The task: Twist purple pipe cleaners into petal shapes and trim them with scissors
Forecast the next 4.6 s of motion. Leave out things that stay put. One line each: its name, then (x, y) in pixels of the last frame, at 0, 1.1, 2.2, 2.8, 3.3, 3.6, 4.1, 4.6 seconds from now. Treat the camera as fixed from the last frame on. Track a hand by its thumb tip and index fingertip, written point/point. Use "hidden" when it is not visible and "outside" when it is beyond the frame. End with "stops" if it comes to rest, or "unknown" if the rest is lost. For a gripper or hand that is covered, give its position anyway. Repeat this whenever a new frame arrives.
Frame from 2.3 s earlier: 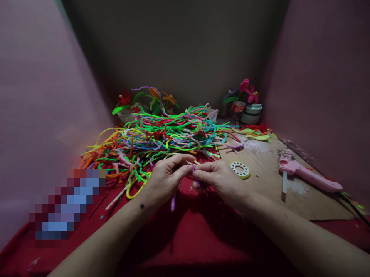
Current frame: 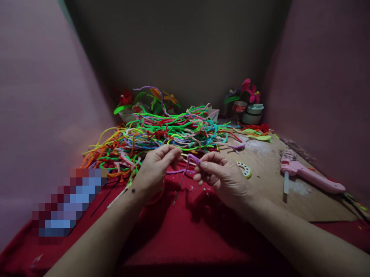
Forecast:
purple pipe cleaner petal: (193, 160) (199, 160) (203, 163) stops
scissors with red and yellow handles: (154, 192) (143, 186) (136, 202) (175, 193) (175, 193) (175, 193) (175, 194) (172, 196)
left hand: (182, 154)/(183, 159) (137, 186)/(137, 189) (154, 204)/(145, 200) (161, 207)/(173, 184) (159, 209)/(171, 188) (159, 206)/(175, 189) (156, 208)/(171, 191) (154, 206)/(167, 198)

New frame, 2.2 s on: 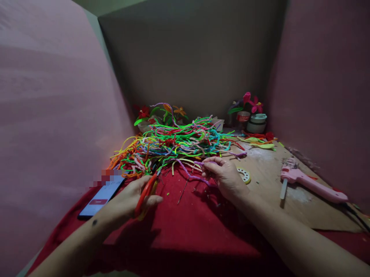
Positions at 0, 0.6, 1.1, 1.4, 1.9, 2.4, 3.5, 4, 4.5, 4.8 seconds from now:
scissors with red and yellow handles: (149, 191) (179, 190) (180, 191) (179, 190) (179, 192) (177, 193) (175, 190) (153, 188) (162, 185) (159, 183)
left hand: (161, 196)/(156, 193) (168, 202)/(178, 183) (166, 203)/(177, 187) (166, 201)/(180, 188) (164, 201)/(176, 190) (162, 200)/(173, 195) (162, 198)/(174, 191) (150, 191)/(148, 197) (161, 179)/(156, 184) (181, 167)/(182, 159)

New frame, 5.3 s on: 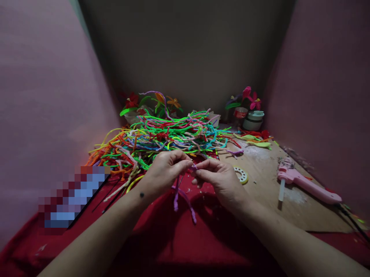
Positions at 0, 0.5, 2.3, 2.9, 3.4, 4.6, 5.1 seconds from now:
left hand: (191, 163)/(192, 169) (193, 167)/(194, 169) (199, 184)/(202, 170) (194, 167)/(186, 171) (191, 176)/(191, 180) (194, 179)/(194, 179) (194, 185)/(196, 173)
right hand: (196, 171)/(196, 171) (194, 171)/(190, 177) (197, 167)/(195, 169) (196, 174)/(195, 173) (195, 175)/(198, 178) (193, 171)/(193, 173) (197, 169)/(199, 172)

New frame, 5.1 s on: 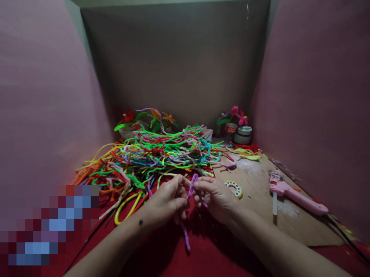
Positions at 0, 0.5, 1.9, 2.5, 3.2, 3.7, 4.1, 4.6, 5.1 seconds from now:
left hand: (191, 202)/(193, 189) (194, 195)/(194, 187) (191, 187)/(189, 188) (193, 192)/(189, 194) (195, 191)/(192, 188) (194, 191)/(194, 188) (194, 190)/(193, 186) (192, 188)/(193, 184) (193, 187)/(193, 190)
right hand: (193, 185)/(195, 188) (194, 184)/(194, 185) (188, 196)/(187, 200) (194, 183)/(197, 188) (192, 185)/(194, 191) (193, 186)/(193, 190) (193, 186)/(191, 191) (194, 183)/(196, 196) (196, 177)/(192, 188)

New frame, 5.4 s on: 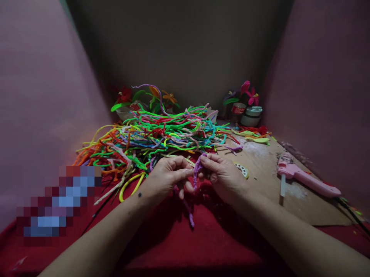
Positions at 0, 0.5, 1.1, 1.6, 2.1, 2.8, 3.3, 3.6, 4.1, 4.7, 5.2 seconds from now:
purple pipe cleaner petal: (198, 165) (199, 164) (193, 167) (189, 168) (189, 172) (188, 175) (189, 169) (190, 168) (189, 180) (194, 160) (195, 153)
left hand: (197, 171)/(195, 175) (200, 175)/(197, 174) (194, 169)/(196, 164) (194, 169)/(193, 174) (195, 169)/(193, 173) (191, 177)/(192, 183) (193, 173)/(194, 177) (194, 170)/(195, 176) (193, 169)/(194, 172) (191, 171)/(186, 179) (193, 163)/(187, 163)
right hand: (201, 157)/(201, 164) (200, 160)/(199, 167) (189, 172)/(189, 179) (188, 179)/(192, 190) (188, 180)/(189, 189) (188, 183)/(191, 189) (188, 183)/(190, 191) (190, 179)/(195, 186) (187, 186)/(193, 189) (188, 167)/(197, 174) (190, 157)/(190, 159)

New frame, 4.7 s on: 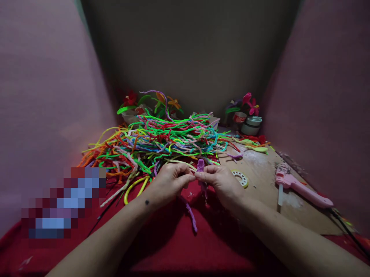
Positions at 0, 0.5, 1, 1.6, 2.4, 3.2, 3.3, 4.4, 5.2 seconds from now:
purple pipe cleaner petal: (200, 168) (201, 161) (197, 168) (198, 169) (204, 167) (205, 168) (204, 171) (207, 167) (247, 153)
purple pipe cleaner offcut: (187, 205) (187, 205) (187, 205) (187, 205) (187, 205) (187, 205) (187, 205) (187, 205) (179, 191)
left hand: (197, 177)/(192, 185) (199, 170)/(193, 170) (199, 172)/(196, 170) (194, 174)/(191, 178) (199, 173)/(197, 172) (197, 175)/(195, 185) (195, 177)/(195, 183) (194, 177)/(196, 180) (241, 153)/(237, 159)
right hand: (194, 174)/(202, 181) (196, 165)/(196, 166) (198, 165)/(198, 172) (200, 165)/(196, 174) (197, 170)/(197, 177) (198, 171)/(196, 174) (199, 172)/(198, 176) (199, 168)/(197, 171) (188, 198)/(193, 208)

